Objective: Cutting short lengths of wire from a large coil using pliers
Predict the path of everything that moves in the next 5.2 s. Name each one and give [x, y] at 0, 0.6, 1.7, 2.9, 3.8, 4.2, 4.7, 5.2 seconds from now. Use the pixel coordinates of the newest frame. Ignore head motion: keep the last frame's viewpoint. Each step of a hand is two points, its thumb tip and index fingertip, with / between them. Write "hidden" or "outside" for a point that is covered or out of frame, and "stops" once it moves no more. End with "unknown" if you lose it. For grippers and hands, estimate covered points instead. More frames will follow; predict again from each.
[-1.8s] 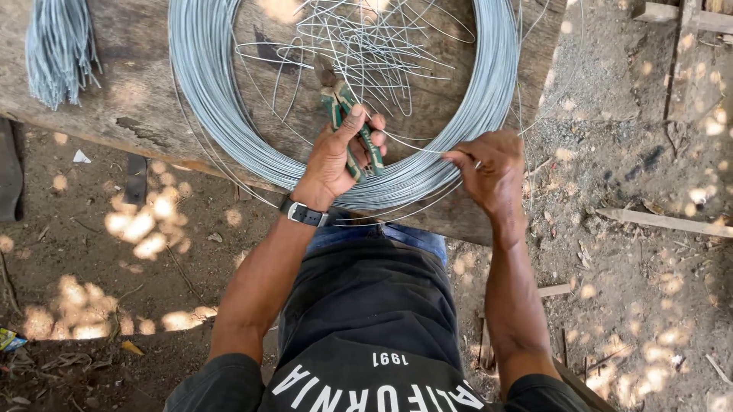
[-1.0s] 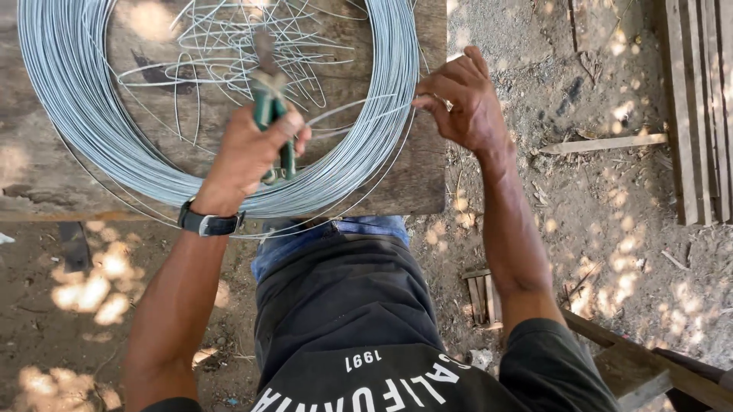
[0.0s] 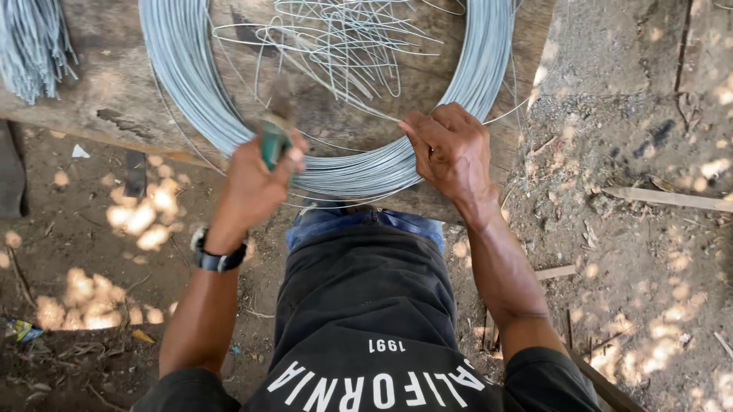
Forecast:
green-handled cutting pliers: [276, 128] [327, 140] [264, 100] [256, 89] [271, 102] [255, 116] [298, 141] [307, 131]
long loose strand of steel wire: [384, 114] [361, 117] [386, 122] [420, 110] [435, 93] [396, 71] [361, 116] [368, 128]
left hand: [299, 147]/[298, 142] [337, 170]/[327, 166] [253, 100]/[241, 96] [256, 105]/[244, 81] [266, 119]/[247, 98] [277, 119]/[261, 104] [310, 117]/[318, 117] [312, 106]/[327, 113]
right hand: [407, 123]/[407, 127] [382, 126]/[383, 126] [432, 126]/[443, 124] [435, 117]/[445, 115] [438, 96]/[446, 87] [428, 93]/[432, 77] [393, 124]/[388, 118] [391, 131]/[391, 125]

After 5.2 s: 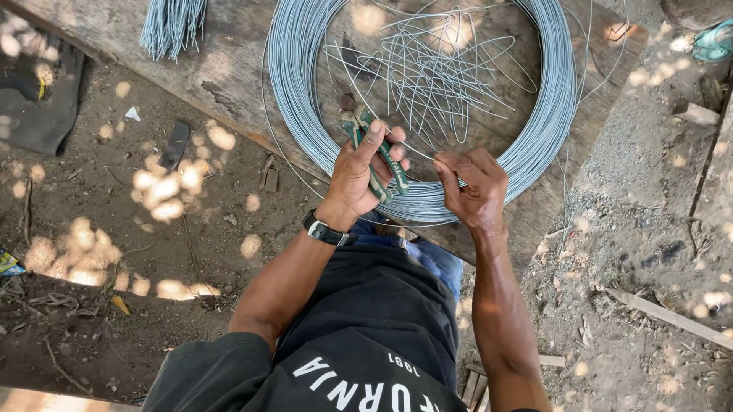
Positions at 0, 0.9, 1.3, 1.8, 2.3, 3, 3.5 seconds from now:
green-handled cutting pliers: [369, 142] [388, 170] [343, 134] [424, 164] [425, 162] [375, 127] [364, 124]
long loose strand of steel wire: [418, 152] [438, 168] [463, 137] [466, 137] [463, 138] [440, 142] [447, 140]
left hand: [379, 123]/[389, 132] [399, 191]/[386, 199] [368, 127]/[368, 141] [427, 185]/[415, 183] [431, 179]/[418, 184] [377, 144]/[368, 130] [362, 144]/[347, 129]
right hand: [436, 160]/[437, 156] [426, 178]/[464, 140] [480, 146]/[485, 150] [476, 138]/[475, 145] [465, 142]/[467, 149] [451, 153]/[455, 152] [466, 149]/[468, 148]

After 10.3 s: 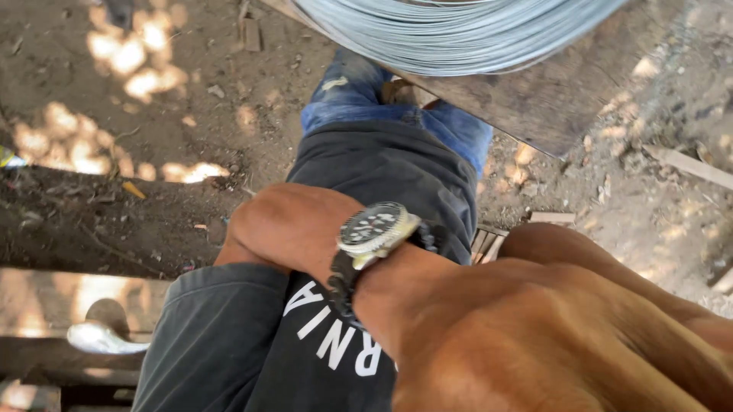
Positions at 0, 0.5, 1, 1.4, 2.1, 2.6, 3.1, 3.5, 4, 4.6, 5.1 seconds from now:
long loose strand of steel wire: hidden hidden hidden hidden [468, 11] [452, 3] [440, 19] [434, 49] [456, 13] outside outside

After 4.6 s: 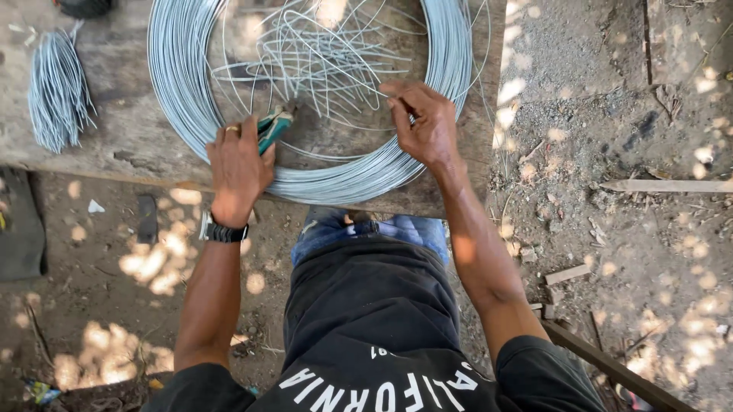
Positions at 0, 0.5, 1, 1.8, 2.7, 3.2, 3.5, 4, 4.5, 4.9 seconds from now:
green-handled cutting pliers: [271, 127] [325, 118] [332, 123] [336, 124] [275, 119] [281, 121] [286, 118] stops
long loose strand of steel wire: [372, 90] [361, 80] [364, 86] [368, 99] [357, 133] [361, 138] [363, 137] [367, 128] [374, 123] [375, 91]
left hand: [273, 147]/[255, 119] [324, 149]/[328, 145] [333, 152]/[329, 148] [337, 145]/[327, 116] [291, 143]/[277, 136] [266, 147]/[262, 131] [269, 142]/[266, 133] [294, 149]/[280, 151] [290, 147]/[282, 147] [293, 150]/[284, 146]
right hand: [392, 96]/[382, 92] [375, 92]/[368, 88] [375, 95]/[368, 83] [372, 103]/[372, 99] [389, 127]/[393, 127] [388, 150]/[394, 150] [389, 150]/[392, 152] [404, 139]/[410, 148] [410, 124]/[418, 132] [401, 95]/[412, 89]

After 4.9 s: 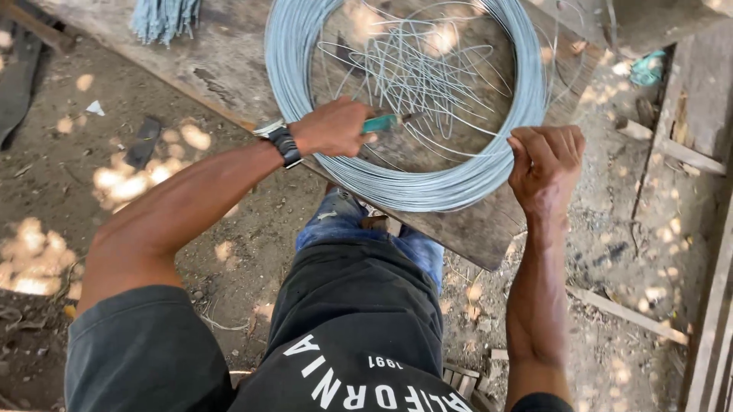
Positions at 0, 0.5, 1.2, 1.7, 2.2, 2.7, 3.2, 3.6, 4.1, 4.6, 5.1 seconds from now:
green-handled cutting pliers: [380, 122] [375, 120] [362, 73] [344, 77] [337, 92] [351, 123] [356, 114] [329, 104] [315, 123] [228, 91] [180, 128]
long loose strand of steel wire: [475, 126] [465, 125] [413, 115] [414, 118] [409, 122] [431, 138] [428, 131] [401, 120] [356, 138] [353, 164] [342, 185]
left hand: [373, 147]/[363, 140] [369, 144]/[364, 144] [374, 79]/[382, 72] [353, 81]/[359, 77] [349, 93]/[357, 89] [359, 119]/[369, 113] [362, 108]/[373, 106] [335, 96]/[347, 97] [319, 123]/[335, 118] [229, 83]/[243, 81] [183, 113]/[198, 114]
right hand: [506, 136]/[512, 136] [508, 124]/[508, 124] [473, 128]/[479, 112] [616, 167]/[666, 129] [422, 318]/[423, 289] [345, 396]/[281, 332] [362, 138]/[312, 140] [278, 175]/[234, 145] [365, 147]/[370, 115] [498, 179]/[523, 187] [584, 107]/[593, 113]

